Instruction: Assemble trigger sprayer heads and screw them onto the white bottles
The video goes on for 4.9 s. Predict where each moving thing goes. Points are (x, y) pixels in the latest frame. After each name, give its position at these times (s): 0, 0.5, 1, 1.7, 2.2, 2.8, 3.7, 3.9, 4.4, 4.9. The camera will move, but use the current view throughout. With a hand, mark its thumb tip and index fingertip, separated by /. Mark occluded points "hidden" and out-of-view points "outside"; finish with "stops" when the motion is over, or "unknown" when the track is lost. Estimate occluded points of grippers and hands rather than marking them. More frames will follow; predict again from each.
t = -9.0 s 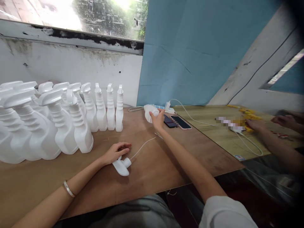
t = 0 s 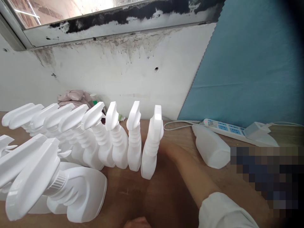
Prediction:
thin plastic dip tube: hidden (201, 223) (181, 222) (173, 181) (206, 217) (190, 173) (145, 195) (150, 192) (159, 202) (159, 202)

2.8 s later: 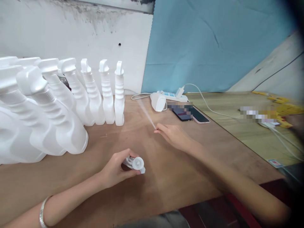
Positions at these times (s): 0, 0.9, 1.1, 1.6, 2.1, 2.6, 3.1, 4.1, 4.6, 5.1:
white trigger sprayer head: (136, 164) (141, 175) (141, 174) (134, 155) (133, 155) (133, 154) (133, 154) (134, 153) (136, 157) (138, 160)
thin plastic dip tube: (147, 115) (121, 138) (124, 134) (129, 133) stops
clear-handled screwdriver: hidden hidden hidden (179, 140) (173, 126) (157, 151) (155, 183) (154, 139) (158, 141) (161, 141)
left hand: (139, 172)/(136, 162) (140, 181)/(147, 170) (140, 181)/(146, 169) (134, 160)/(135, 152) (135, 160)/(135, 151) (134, 159)/(135, 152) (133, 158)/(135, 151) (133, 159)/(133, 154) (134, 162)/(136, 156) (134, 163)/(139, 157)
right hand: (157, 131)/(159, 132) (145, 127)/(144, 128) (151, 128)/(149, 128) (172, 140)/(179, 135) (177, 125)/(178, 124) (158, 154)/(156, 146) (148, 171)/(144, 174) (145, 141)/(151, 140) (148, 146)/(154, 143) (151, 146)/(158, 144)

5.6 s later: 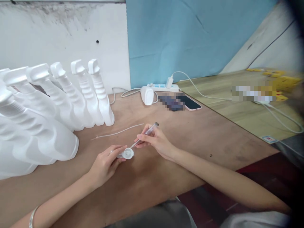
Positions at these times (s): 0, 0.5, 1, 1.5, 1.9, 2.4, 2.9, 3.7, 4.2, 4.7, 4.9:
white trigger sprayer head: (127, 153) (125, 144) (124, 143) (120, 140) (124, 145) (130, 153) (129, 155) (127, 149) (130, 145) stops
clear-handled screwdriver: (146, 134) (153, 131) (197, 109) (151, 127) (154, 136) stops
left hand: (122, 157)/(127, 149) (121, 148)/(129, 142) (119, 148)/(124, 140) (118, 145)/(119, 137) (121, 151)/(123, 142) (123, 157)/(130, 148) (125, 161)/(126, 152) (126, 153)/(123, 135) (126, 155)/(126, 144) stops
right hand: (138, 135)/(145, 135) (149, 123)/(147, 128) (196, 104)/(194, 110) (149, 127)/(158, 132) (177, 106)/(185, 102) (177, 106)/(182, 99) (136, 157)/(127, 150) (135, 153)/(132, 148) (134, 149)/(131, 139) (136, 147)/(134, 140) (139, 146)/(135, 144)

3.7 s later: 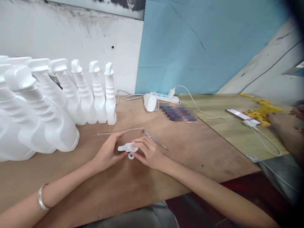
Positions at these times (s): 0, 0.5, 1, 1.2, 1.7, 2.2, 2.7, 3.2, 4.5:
left hand: (127, 152)/(125, 134) (126, 153)/(127, 144) (126, 153)/(127, 143) (125, 154)/(127, 143) (126, 153)/(127, 143) (126, 153)/(127, 142) (126, 153)/(128, 143) (126, 153)/(127, 140) (126, 168)/(136, 158)
right hand: (135, 152)/(133, 147) (134, 149)/(133, 139) (136, 148)/(135, 140) (139, 147)/(136, 144) (135, 149)/(134, 139) (133, 152)/(134, 140) (134, 153)/(133, 143) (137, 151)/(134, 145) (104, 79)/(110, 81)

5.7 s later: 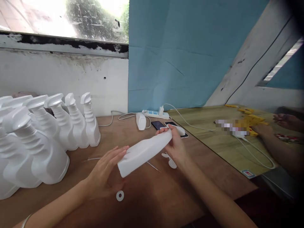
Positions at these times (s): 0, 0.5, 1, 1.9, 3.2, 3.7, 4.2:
white plastic bottle: (143, 153) (129, 152) (125, 126) (135, 119) (129, 121) stops
white trigger sprayer head: (177, 130) (187, 121) (195, 123) (165, 125) (102, 172) (105, 170) (107, 169)
thin plastic dip tube: hidden (175, 134) (164, 145) (180, 155) (93, 160) (110, 158) (110, 158)
left hand: (122, 180)/(125, 155) (112, 147)/(114, 145) (129, 131)/(120, 130) (139, 124)/(129, 117) (112, 180)/(114, 169) (111, 181)/(114, 172) (113, 178)/(117, 170)
right hand: (167, 124)/(168, 129) (192, 122)/(181, 125) (192, 126)/(191, 125) (169, 132)/(163, 137) (87, 163)/(94, 155) unknown

